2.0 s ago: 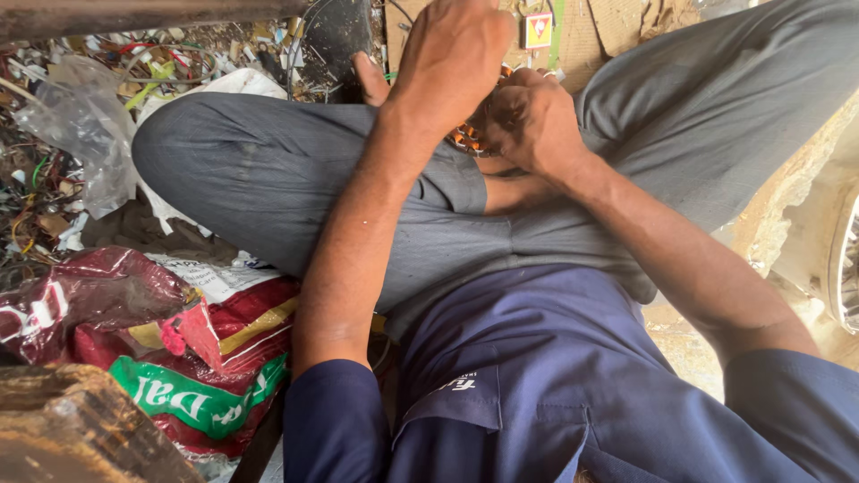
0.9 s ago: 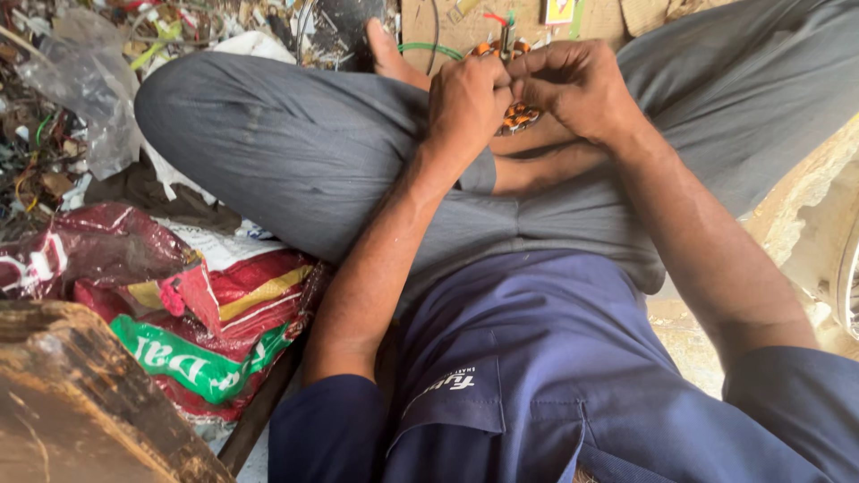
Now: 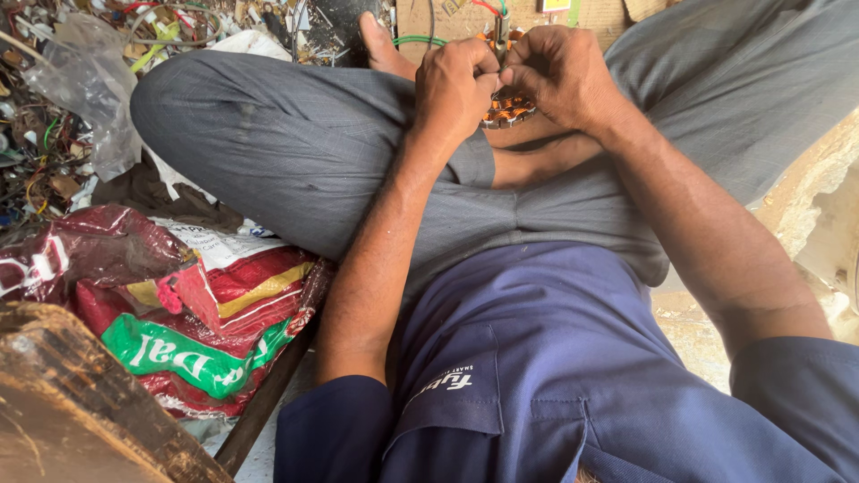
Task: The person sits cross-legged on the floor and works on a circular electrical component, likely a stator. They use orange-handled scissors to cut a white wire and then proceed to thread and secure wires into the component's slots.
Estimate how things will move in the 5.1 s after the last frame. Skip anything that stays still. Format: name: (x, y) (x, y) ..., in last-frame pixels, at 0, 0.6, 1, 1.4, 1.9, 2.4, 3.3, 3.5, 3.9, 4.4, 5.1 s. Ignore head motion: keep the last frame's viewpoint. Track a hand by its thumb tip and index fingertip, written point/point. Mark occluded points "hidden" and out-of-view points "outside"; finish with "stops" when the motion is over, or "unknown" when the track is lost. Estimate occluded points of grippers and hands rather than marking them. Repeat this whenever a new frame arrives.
copper-wound circular stator: (502, 86) (502, 80) (503, 81) (498, 76) (486, 76) (519, 91) stops
orange-handled scissors: hidden hidden hidden hidden hidden outside outside outside outside (574, 153) (594, 130)
thin white wire: hidden hidden hidden hidden hidden hidden hidden outside outside (592, 9) (642, 21)
left hand: (497, 74)/(491, 72) (502, 77)/(487, 75) (500, 72)/(488, 70) (485, 72)/(480, 61) outside outside outside outside outside (561, 23)/(561, 10) (578, 54)/(581, 43)
right hand: (506, 76)/(519, 67) (508, 73)/(513, 72) (518, 70)/(521, 67) (511, 74)/(513, 55) (487, 12)/(492, 39) outside outside outside outside (568, 205)/(543, 138) (596, 190)/(556, 116)

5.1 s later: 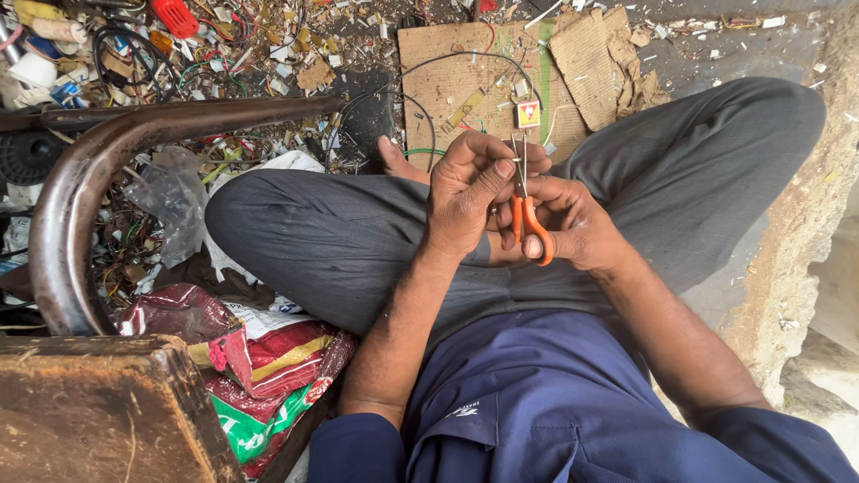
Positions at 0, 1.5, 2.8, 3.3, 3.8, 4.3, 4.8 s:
thin white wire: (542, 142) (564, 142) (572, 143) (562, 147) (558, 153) (557, 170) (535, 161)
left hand: (505, 163)/(507, 156) (506, 164)/(503, 158) (498, 154)/(498, 152) (518, 169)/(514, 156) (515, 164)/(511, 159) (526, 172)/(522, 165) (486, 147)/(484, 141)
right hand: (531, 252)/(501, 202) (520, 242)/(501, 187) (533, 237)/(514, 196) (526, 238)/(510, 196) (529, 241)/(511, 196) (534, 243)/(515, 200) (531, 259)/(510, 218)

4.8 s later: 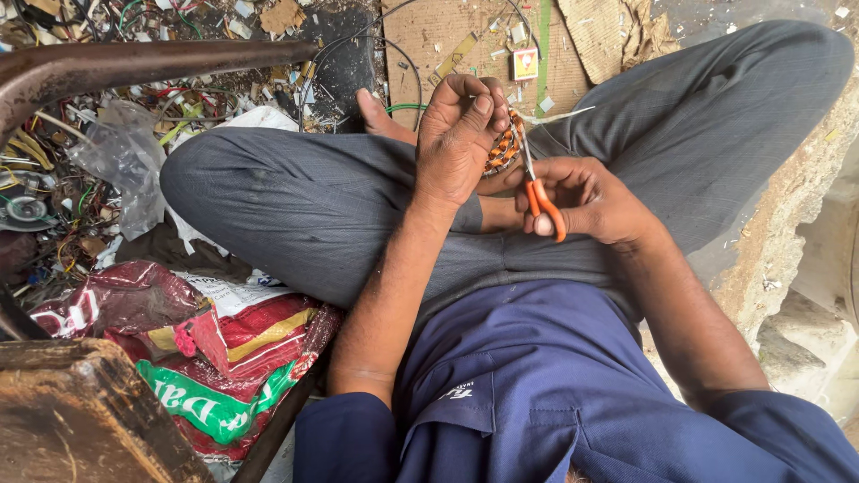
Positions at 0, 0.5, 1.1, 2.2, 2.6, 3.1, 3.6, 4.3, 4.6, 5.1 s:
orange-handled scissors: (536, 190) (556, 176) (643, 141) (617, 168) (625, 165) (644, 157) (642, 160) (641, 163) (633, 164) (591, 158)
thin white wire: (553, 117) (565, 107) (681, 45) (681, 45) (681, 45) (681, 45) (681, 45) (670, 49) (840, 49) hidden
left hand: (485, 101)/(482, 94) (499, 114)/(502, 104) (530, 114)/(527, 124) (539, 98)/(537, 104) (545, 76)/(542, 78) (546, 58)/(548, 60) (542, 94)/(543, 86) (546, 98)/(545, 102) (571, 80)/(578, 71) (582, 100)/(589, 59)
right hand: (531, 229)/(509, 184) (562, 205)/(533, 174) (634, 168)/(623, 125) (612, 198)/(592, 155) (624, 195)/(604, 151) (645, 190)/(620, 146) (641, 186)/(618, 143) (637, 191)/(616, 146) (625, 196)/(607, 149) (583, 196)/(565, 138)

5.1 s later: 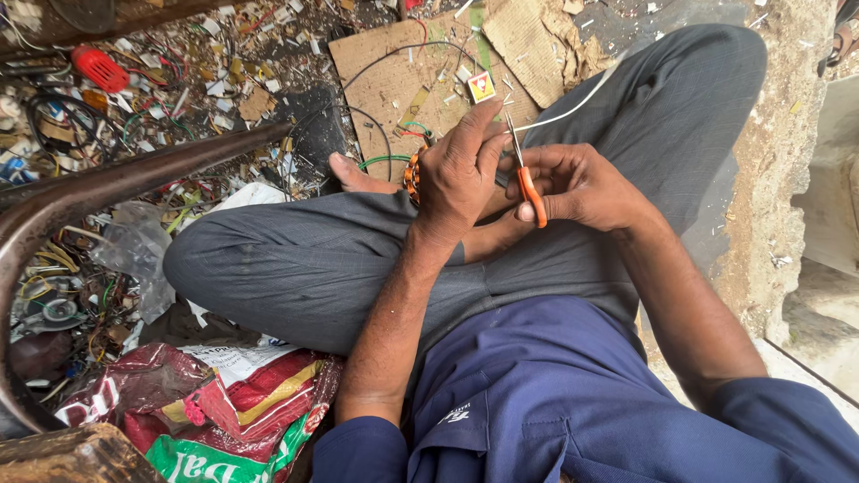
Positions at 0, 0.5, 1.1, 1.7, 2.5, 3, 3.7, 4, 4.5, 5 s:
copper-wound circular stator: (420, 177) (420, 177) (420, 177) (420, 177) (420, 177) (459, 186) (427, 194) (439, 192) (447, 187) (438, 191)
orange-handled scissors: (525, 180) (524, 178) (522, 187) (539, 172) (585, 99) (607, 64) hidden hidden hidden hidden
thin white wire: (574, 107) (539, 114) (590, 141) hidden hidden hidden hidden hidden hidden hidden
left hand: (502, 133)/(494, 101) (506, 142)/(503, 127) (501, 140)/(497, 132) (516, 124)/(518, 119) (511, 90)/(509, 80) (415, 202)/(411, 194) (429, 190)/(433, 193) (441, 203)/(440, 191) (439, 203)/(435, 201) (447, 227)/(437, 207)
right hand: (525, 215)/(501, 166) (522, 218)/(502, 166) (521, 223)/(497, 177) (529, 203)/(513, 159) (565, 33)/(566, 28) (453, 154)/(456, 145) (442, 209)/(436, 182) (470, 170)/(476, 170) (463, 219)/(454, 207) (469, 209)/(468, 201)

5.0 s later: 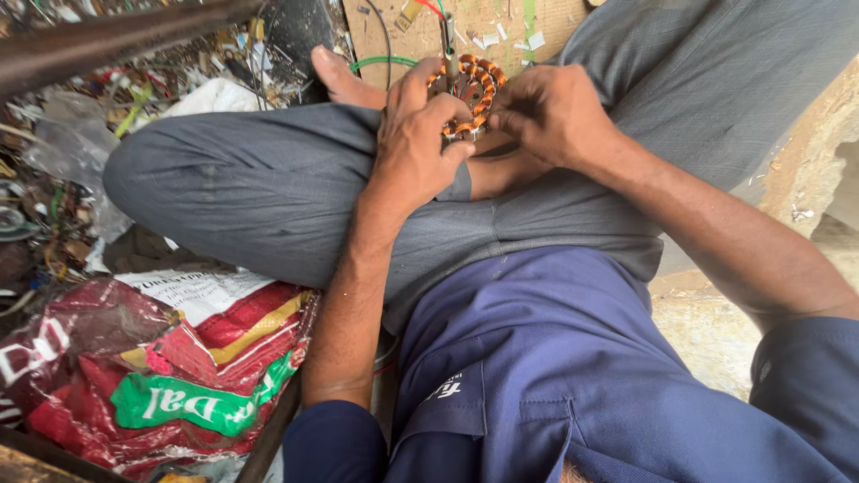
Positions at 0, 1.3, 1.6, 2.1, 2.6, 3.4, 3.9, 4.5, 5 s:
left hand: (470, 143)/(461, 117) (479, 119)/(469, 120) (480, 115)/(464, 120) (478, 110)/(465, 115) (479, 113)/(462, 119) (474, 115)/(463, 119) (476, 119)/(460, 119) (441, 103)/(440, 96) (467, 118)/(457, 114)
right hand: (497, 122)/(498, 112) (498, 81)/(501, 79) (487, 82)/(486, 79) (484, 81)/(490, 68) (477, 95)/(480, 86) (480, 92)/(479, 84) (479, 99)/(479, 85) (468, 121)/(471, 113) (481, 110)/(489, 100)

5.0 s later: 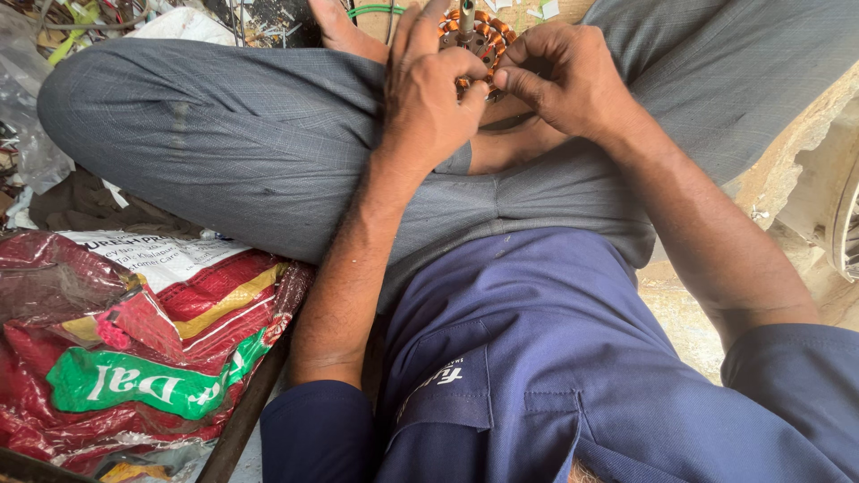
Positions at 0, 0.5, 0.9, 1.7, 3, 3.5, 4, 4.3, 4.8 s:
copper-wound circular stator: (478, 54) (478, 56) (470, 58) (476, 60) (495, 54) (490, 53) (481, 54) stops
left hand: (484, 85)/(475, 79) (482, 88)/(478, 90) (474, 88)/(469, 87) (486, 78)/(469, 62) (493, 66)/(481, 63) (461, 64)/(463, 70) (492, 71)/(487, 69) (495, 68)/(488, 64) (497, 69)/(479, 70)
right hand: (500, 78)/(509, 68) (504, 95)/(501, 73) (495, 94)/(494, 62) (498, 82)/(492, 59) (543, 28)/(542, 26) unknown

